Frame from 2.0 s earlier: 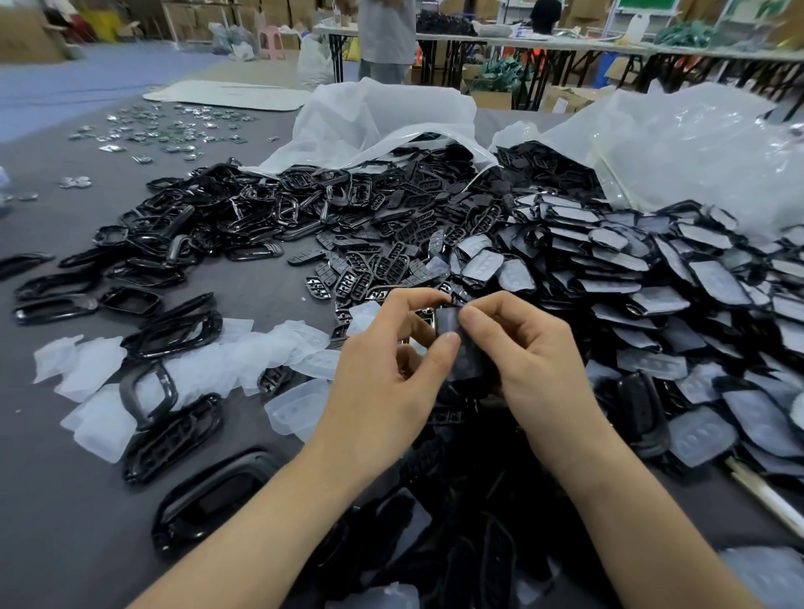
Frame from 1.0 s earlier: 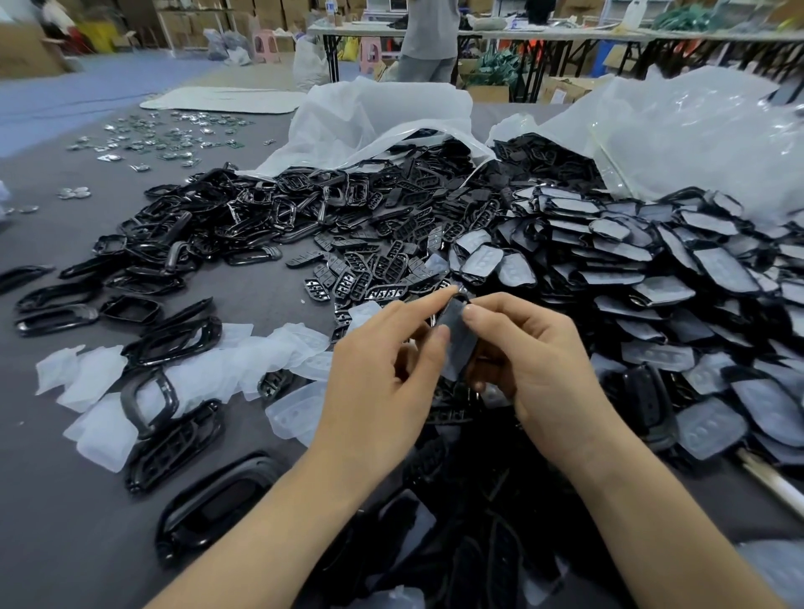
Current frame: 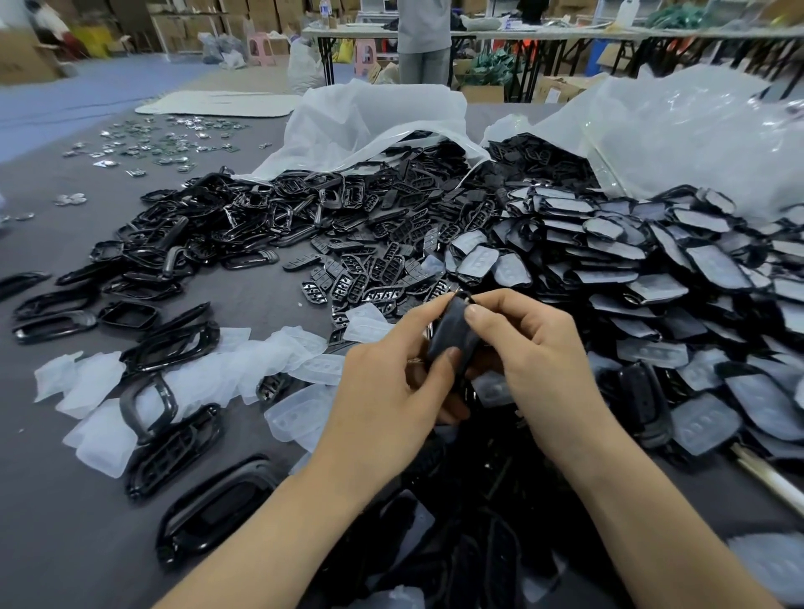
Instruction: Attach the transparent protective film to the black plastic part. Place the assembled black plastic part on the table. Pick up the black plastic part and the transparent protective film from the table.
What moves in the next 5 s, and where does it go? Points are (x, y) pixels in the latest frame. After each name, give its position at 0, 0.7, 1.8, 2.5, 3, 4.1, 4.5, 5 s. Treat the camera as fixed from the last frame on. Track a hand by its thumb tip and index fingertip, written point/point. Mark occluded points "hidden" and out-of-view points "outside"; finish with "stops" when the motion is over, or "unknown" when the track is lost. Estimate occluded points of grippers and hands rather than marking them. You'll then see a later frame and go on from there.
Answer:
black plastic key shell frame: hidden hidden (464, 358) (410, 314) (445, 304) (309, 277) (422, 316) (412, 298)
black plastic button insert: hidden hidden hidden hidden hidden (477, 322) (477, 317) (462, 306)
left hand: (452, 350)/(472, 298) (454, 345)/(472, 298) (433, 370)/(448, 352) (393, 312)/(400, 278) (414, 321)/(426, 291) (300, 278)/(305, 231) (405, 313)/(438, 290) (419, 323)/(422, 261)
right hand: (462, 306)/(453, 321) (481, 290)/(458, 319) (635, 273)/(621, 277) (432, 323)/(439, 285) (430, 325)/(460, 264) (463, 332)/(453, 290) (477, 319)/(469, 266) (478, 304)/(465, 286)

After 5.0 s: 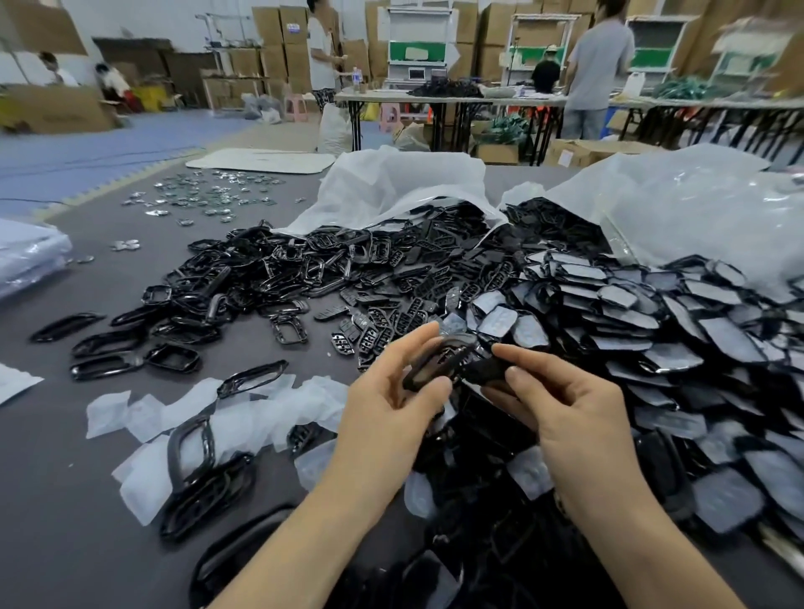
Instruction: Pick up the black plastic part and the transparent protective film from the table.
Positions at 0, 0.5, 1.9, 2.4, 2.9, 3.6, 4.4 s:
black plastic key shell frame: (438, 359) (460, 377) (433, 348) (453, 369) (466, 383) (469, 388) (464, 377)
black plastic button insert: (485, 369) (487, 377) (486, 366) (468, 371) (471, 385) (471, 392) (468, 384)
left hand: (444, 382)/(449, 326) (471, 405)/(482, 357) (443, 368)/(419, 313) (456, 396)/(446, 333) (461, 413)/(476, 363) (453, 385)/(460, 388) (469, 395)/(461, 395)
right hand: (500, 367)/(489, 351) (489, 388)/(482, 363) (507, 390)/(490, 365) (495, 379)/(476, 366) (481, 389)/(476, 357) (471, 395)/(479, 353) (471, 381)/(468, 376)

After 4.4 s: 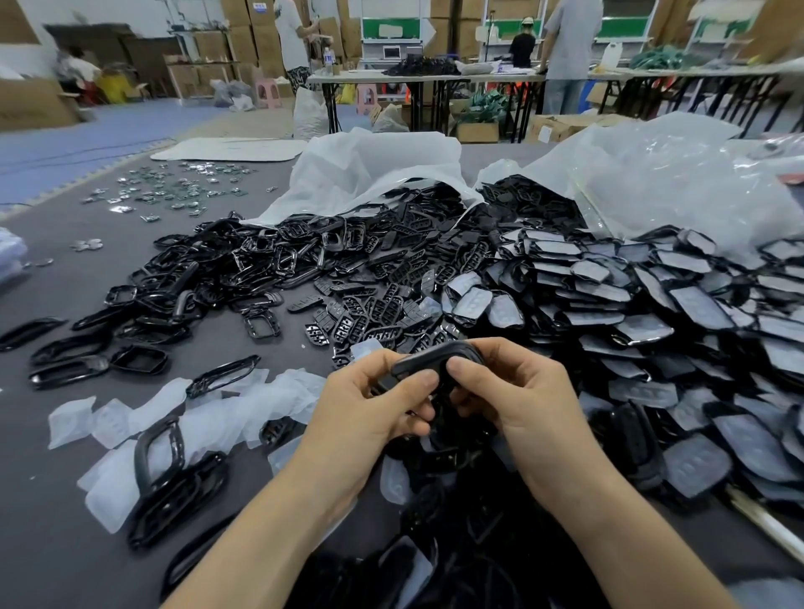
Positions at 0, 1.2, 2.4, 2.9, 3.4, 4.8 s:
black plastic key shell frame: (436, 362) (435, 352) (402, 354) (259, 324) (366, 337) (438, 410)
black plastic button insert: (440, 368) (435, 357) (402, 354) (259, 324) (366, 337) hidden
transparent protective film: hidden hidden hidden (361, 359) (459, 317) (458, 379)
left hand: (440, 379)/(434, 379) (411, 357)/(446, 367) (402, 360)/(414, 331) (252, 325)/(260, 325) (369, 330)/(337, 273) (450, 381)/(455, 381)
right hand: (443, 366)/(439, 361) (459, 374)/(470, 367) (430, 377)/(433, 364) (370, 345)/(363, 339) (465, 319)/(472, 305) (459, 368)/(456, 371)

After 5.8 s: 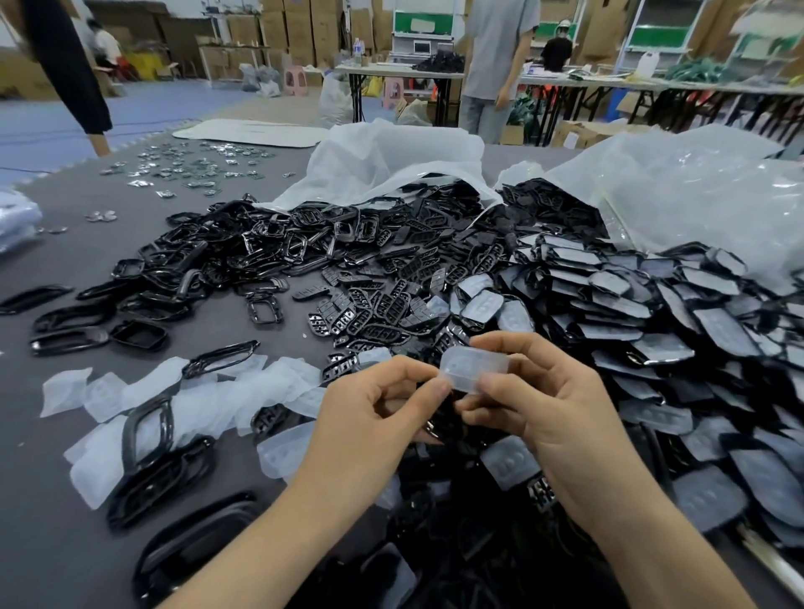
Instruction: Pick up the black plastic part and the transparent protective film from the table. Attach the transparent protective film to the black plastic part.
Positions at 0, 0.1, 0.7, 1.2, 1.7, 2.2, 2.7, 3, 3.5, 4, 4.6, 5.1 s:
black plastic key shell frame: (442, 421) (442, 410) (443, 399) (437, 380) (447, 384) (454, 393) (472, 403) (466, 403) (461, 412) (449, 415) (456, 418) (460, 421)
transparent protective film: (472, 369) (472, 373) (500, 390) (459, 408) (464, 403) (461, 398) (475, 394) (468, 396) (459, 403) (451, 403) (460, 408) (462, 413)
left hand: (448, 388)/(457, 387) (446, 378)/(455, 386) (443, 394)/(456, 387) (442, 393)/(463, 363) (467, 399)/(475, 367) (470, 405)/(475, 352) (468, 389)/(480, 358) (456, 405)/(480, 364) (432, 403)/(473, 344) (434, 378)/(462, 350) (433, 385)/(469, 382) (436, 391)/(458, 365)
right hand: (474, 381)/(468, 360) (464, 381)/(457, 366) (487, 376)/(491, 374) (456, 386)/(461, 389) (441, 381)/(452, 375) (441, 380)/(486, 308) (472, 364)/(489, 327) (468, 369)/(475, 340) (467, 374)/(457, 379) (457, 374)/(455, 376) (473, 366)/(458, 385) (451, 388)/(447, 393)

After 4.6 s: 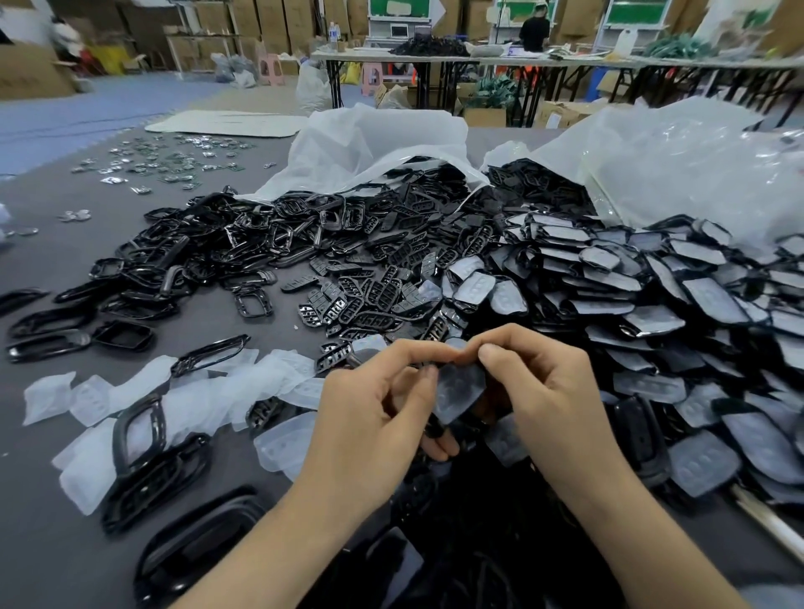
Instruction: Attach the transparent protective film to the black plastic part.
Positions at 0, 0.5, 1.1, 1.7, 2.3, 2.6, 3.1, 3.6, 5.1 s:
black plastic key shell frame: (455, 399) (460, 402) (424, 381) (427, 387) (437, 377) (441, 373) (448, 364) (458, 356) (452, 384)
transparent protective film: (459, 389) (461, 394) (427, 382) (433, 389) (441, 380) (444, 376) (449, 365) (462, 356) (452, 384)
left hand: (431, 368)/(466, 363) (434, 373)/(455, 346) (431, 365)/(438, 369) (432, 370)/(437, 374) (426, 364)/(442, 369) (418, 360)/(445, 368) (418, 354)/(459, 346) (446, 368)/(457, 332) (437, 360)/(444, 390)
right hand: (470, 347)/(456, 367) (449, 370)/(445, 375) (440, 369)/(443, 373) (431, 373)/(447, 378) (445, 378)/(449, 368) (453, 356)/(464, 364) (466, 343)/(473, 354) (481, 334)/(479, 343) (460, 344)/(452, 353)

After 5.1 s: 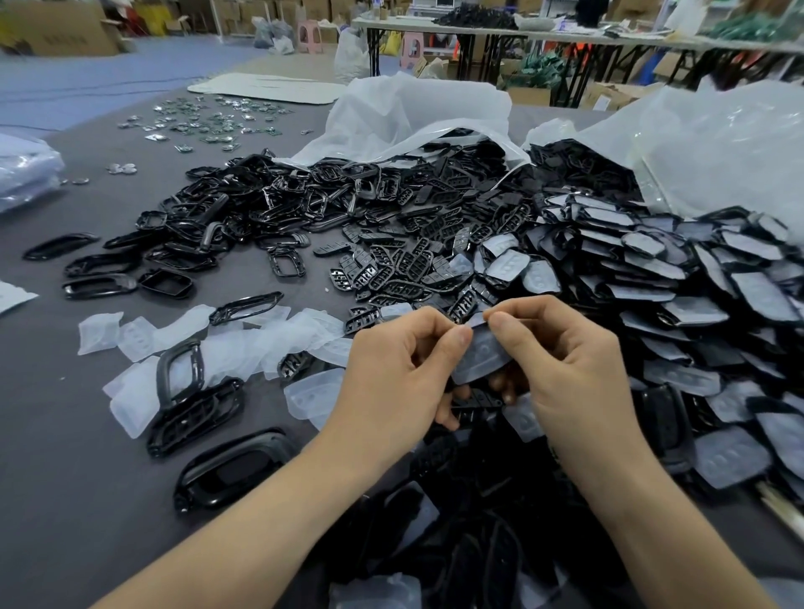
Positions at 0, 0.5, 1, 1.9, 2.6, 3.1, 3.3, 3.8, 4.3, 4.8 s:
black plastic key shell frame: (479, 353) (484, 351) (492, 345) (490, 342) (485, 344) (467, 346) (472, 346) (494, 339) (493, 325) (491, 327)
transparent protective film: (479, 353) (486, 350) (493, 345) (491, 342) (486, 344) (469, 347) (473, 347) (498, 338) hidden hidden
left hand: (466, 329)/(470, 358) (497, 355)/(503, 338) (480, 344)/(492, 349) (465, 335)/(490, 337) (468, 332)/(490, 335) (464, 344)/(467, 353) (463, 339)/(466, 342) (493, 350)/(503, 301) (486, 333)/(500, 316) (466, 325)/(501, 322)
right hand: (491, 315)/(482, 323) (497, 319)/(494, 330) (499, 321)/(499, 324) (499, 318)/(497, 321) (494, 319)/(492, 323) (477, 341)/(469, 323) (479, 345)/(475, 330) (513, 335)/(494, 318) (542, 316)/(514, 329) (535, 322)/(509, 323)

